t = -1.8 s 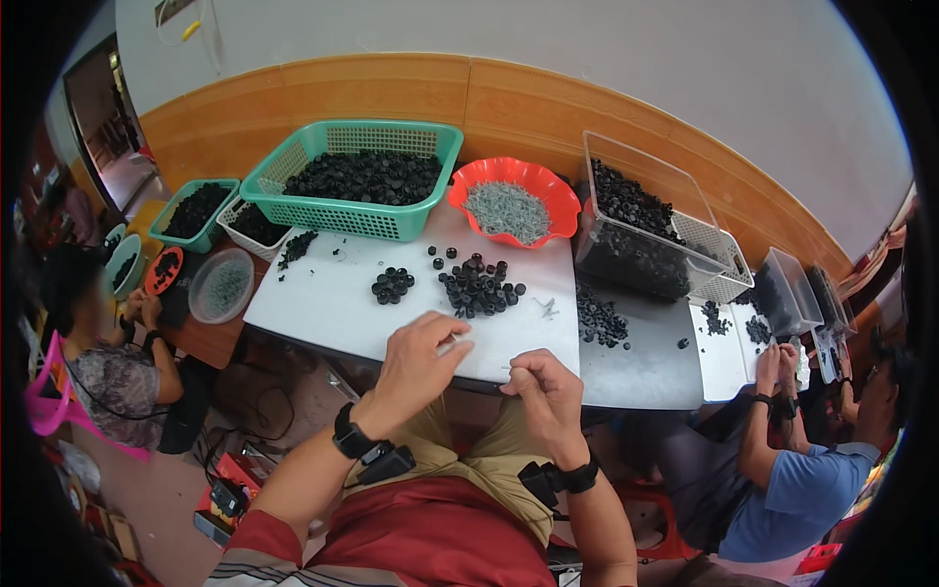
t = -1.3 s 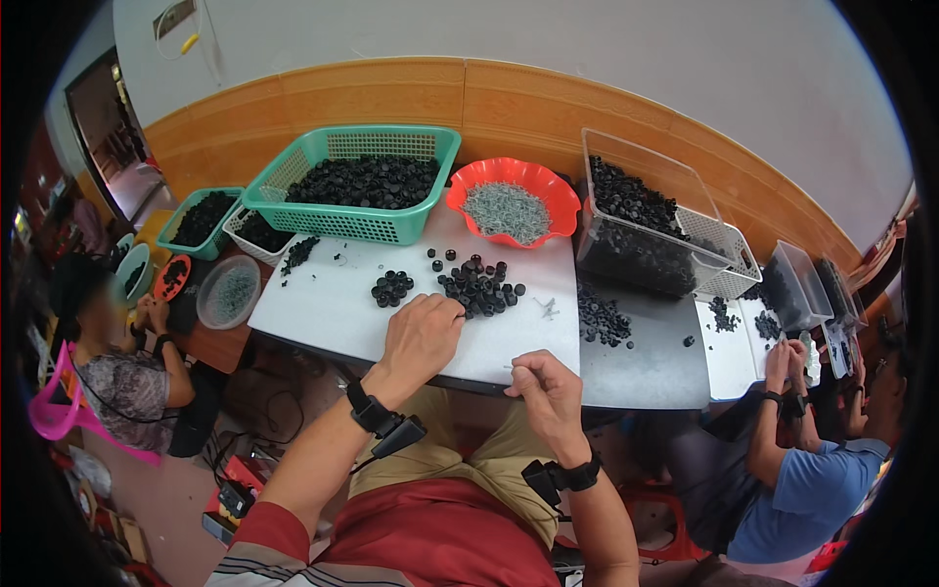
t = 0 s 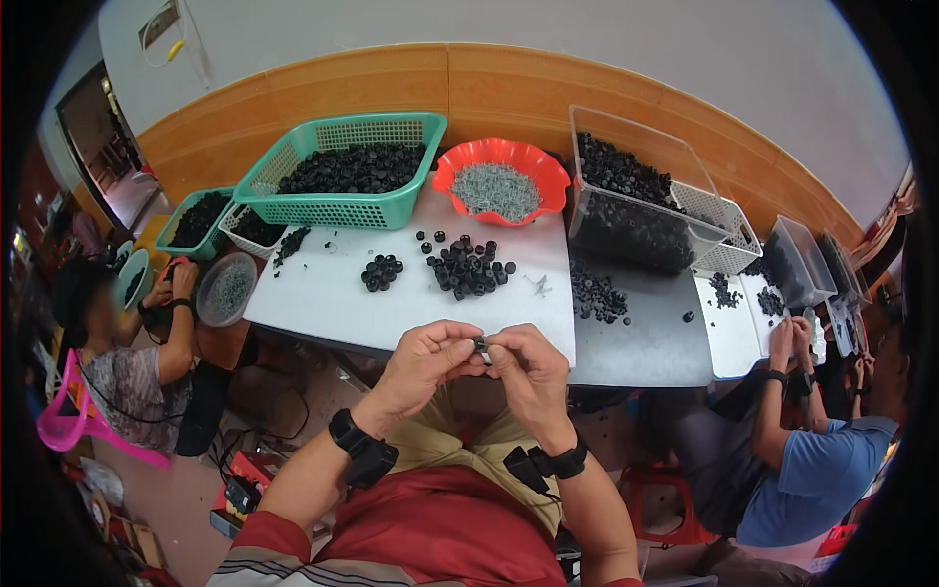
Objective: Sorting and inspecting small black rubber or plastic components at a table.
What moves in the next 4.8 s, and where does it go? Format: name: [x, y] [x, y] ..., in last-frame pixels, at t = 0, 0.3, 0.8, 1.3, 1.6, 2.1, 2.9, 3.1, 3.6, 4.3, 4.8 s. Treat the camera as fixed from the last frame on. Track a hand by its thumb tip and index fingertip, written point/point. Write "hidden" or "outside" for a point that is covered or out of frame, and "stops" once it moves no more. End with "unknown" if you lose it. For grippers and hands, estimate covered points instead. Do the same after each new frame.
small black plastic ring: [480, 343] [482, 349] [490, 354] [495, 358] [502, 362] [506, 364] [501, 352] [504, 351] [505, 350] [519, 333] [521, 336]
thin metal pin: [486, 355] [488, 359] [493, 357] [498, 356] [504, 356] [506, 362] hidden hidden hidden [513, 333] [515, 336]
left hand: [465, 341]/[478, 332] [469, 347]/[480, 339] [480, 357]/[489, 348] [484, 357]/[491, 351] [486, 358]/[494, 353] [486, 357]/[491, 354] [484, 347]/[490, 338] [486, 346]/[492, 338] [487, 345]/[491, 339] [423, 248]/[421, 242] [422, 261]/[420, 254]
right hand: [491, 348]/[487, 342] [494, 352]/[491, 347] [497, 356]/[495, 352] [501, 363]/[498, 348] [494, 375]/[499, 343] [494, 375]/[498, 347] [499, 361]/[507, 344] [500, 358]/[509, 341] [501, 355]/[510, 338] [518, 341]/[522, 328] [520, 343]/[522, 332]

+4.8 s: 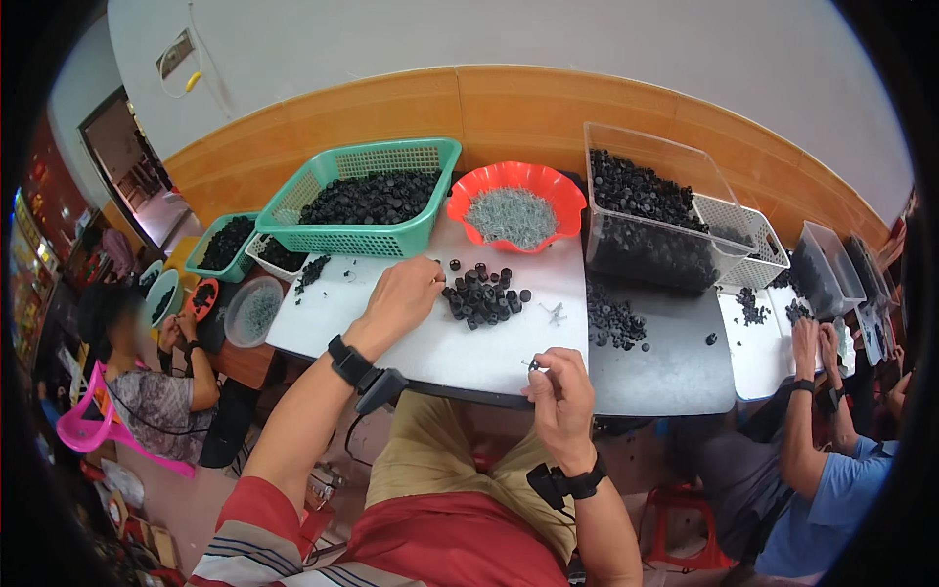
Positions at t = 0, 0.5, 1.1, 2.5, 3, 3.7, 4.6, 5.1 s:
small black plastic cap: hidden [450, 336] hidden [469, 342] [466, 344] [470, 348] stops
small black plastic ring: [534, 364] [535, 365] [534, 365] [510, 361] [481, 351] [481, 355] hidden hidden
thin metal pin: [528, 364] [530, 365] [528, 364] [506, 362] [481, 351] [489, 358] hidden hidden
left hand: [439, 289]/[437, 281] [452, 344]/[457, 331] [453, 353]/[461, 343] [457, 342]/[467, 331] [454, 345]/[462, 334] [462, 352]/[472, 338] stops
right hand: [533, 371]/[536, 360] [532, 372]/[537, 361] [531, 372]/[537, 360] [508, 370]/[513, 354] [481, 358]/[485, 341] stops

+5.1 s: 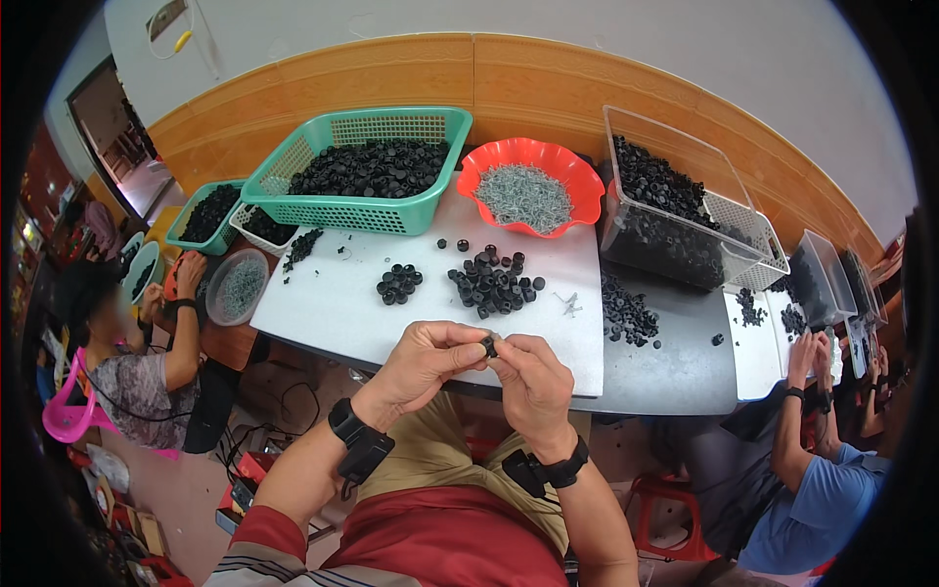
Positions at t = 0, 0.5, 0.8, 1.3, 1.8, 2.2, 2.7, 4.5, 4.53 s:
small black plastic cap: [489, 346] [492, 352] [496, 355] [500, 358] [497, 358] [500, 367] [504, 362] hidden hidden
left hand: [474, 348]/[487, 334] [480, 355]/[492, 340] [484, 357]/[494, 344] [487, 360]/[494, 352] [486, 361]/[491, 351] [493, 365]/[494, 345] [493, 361]/[497, 346] [376, 191]/[370, 180] [370, 187]/[364, 175]
right hand: [493, 357]/[497, 340] [498, 360]/[502, 345] [500, 362]/[506, 347] [501, 364]/[510, 359] [494, 371]/[500, 341] [495, 374]/[495, 353] [491, 372]/[497, 349] [498, 370]/[503, 344] [498, 370]/[503, 343]

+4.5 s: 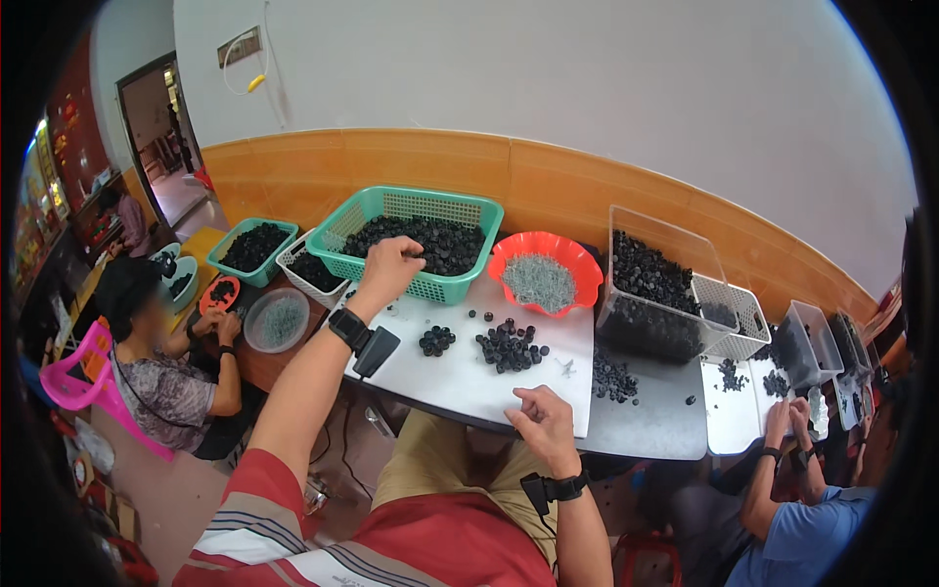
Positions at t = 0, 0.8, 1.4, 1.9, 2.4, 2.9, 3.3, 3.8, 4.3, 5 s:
small black plastic ring: [472, 314] hidden hidden [511, 395] stops
thin metal pin: hidden hidden hidden hidden hidden hidden [568, 392] [527, 419] [525, 417] [543, 404]
left hand: [421, 262]/[417, 251] [469, 320]/[476, 312] [504, 406]/[511, 399] [513, 401]/[513, 393] [514, 402]/[514, 396] [514, 402]/[514, 394] [518, 404]/[518, 388] [519, 426]/[523, 418] [516, 423]/[520, 416] [500, 375]/[500, 366]
right hand: [509, 414]/[514, 394] [509, 412]/[512, 397] [522, 405]/[525, 393] [583, 380]/[583, 371] [583, 376]/[582, 375] [582, 381]/[589, 385] [578, 388]/[579, 391] [532, 419]/[534, 428] [527, 420]/[522, 421] [547, 405]/[545, 408]

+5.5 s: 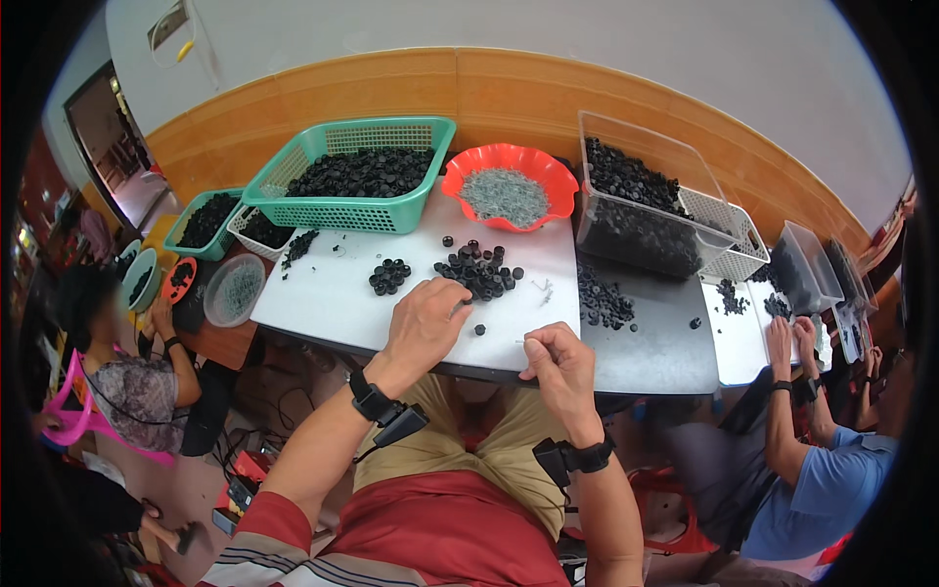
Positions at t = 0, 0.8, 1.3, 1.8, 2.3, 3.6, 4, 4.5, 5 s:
small black plastic ring: [480, 330] [492, 339] [495, 344] [497, 337] [500, 329] [519, 335] stops
thin metal pin: [521, 340] [504, 342] [504, 346] [503, 338] [502, 330] [514, 334] stops
small black plastic cap: hidden hidden hidden hidden hidden [451, 287] [450, 300] [449, 316] [451, 324]
left hand: [468, 311]/[466, 299] [489, 348]/[485, 328] [494, 356]/[491, 335] [497, 360]/[497, 342] [488, 333]/[493, 321] [447, 296]/[445, 278] [448, 304]/[447, 296] [448, 326]/[446, 306] [449, 332]/[449, 319]
right hand: [528, 341]/[524, 344] [514, 345]/[512, 343] [509, 349]/[510, 346] [507, 352]/[511, 347] [504, 355]/[507, 335] [516, 345]/[520, 331] stops

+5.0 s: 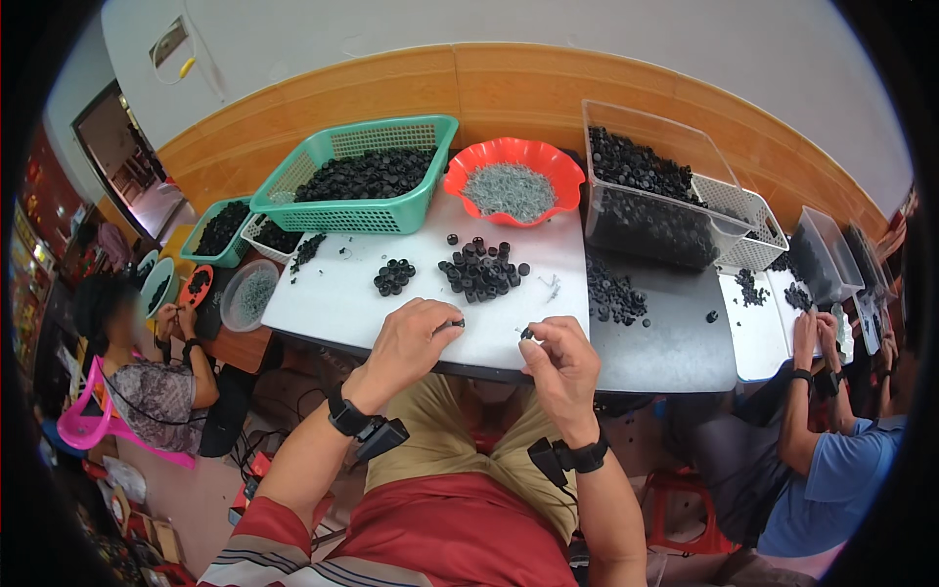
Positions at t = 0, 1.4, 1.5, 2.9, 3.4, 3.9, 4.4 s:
small black plastic ring: [527, 333] [526, 334] [524, 333] [483, 330] [487, 331] hidden hidden
thin metal pin: [522, 333] [520, 333] [520, 333] [493, 334] [497, 337] hidden hidden
small black plastic cap: [458, 323] [471, 319] [471, 318] [476, 327] [480, 327] [483, 331] [486, 337]
left hand: [456, 331]/[456, 317] [461, 321]/[468, 312] [458, 319]/[467, 310] [461, 330]/[468, 316] [464, 330]/[472, 318] [468, 331]/[476, 321] [474, 339]/[484, 330]
right hand: [523, 343]/[529, 330] [520, 342]/[526, 330] [519, 344]/[524, 329] [483, 340]/[487, 319] [484, 340]/[486, 317] [486, 341]/[488, 321] [491, 344]/[493, 328]

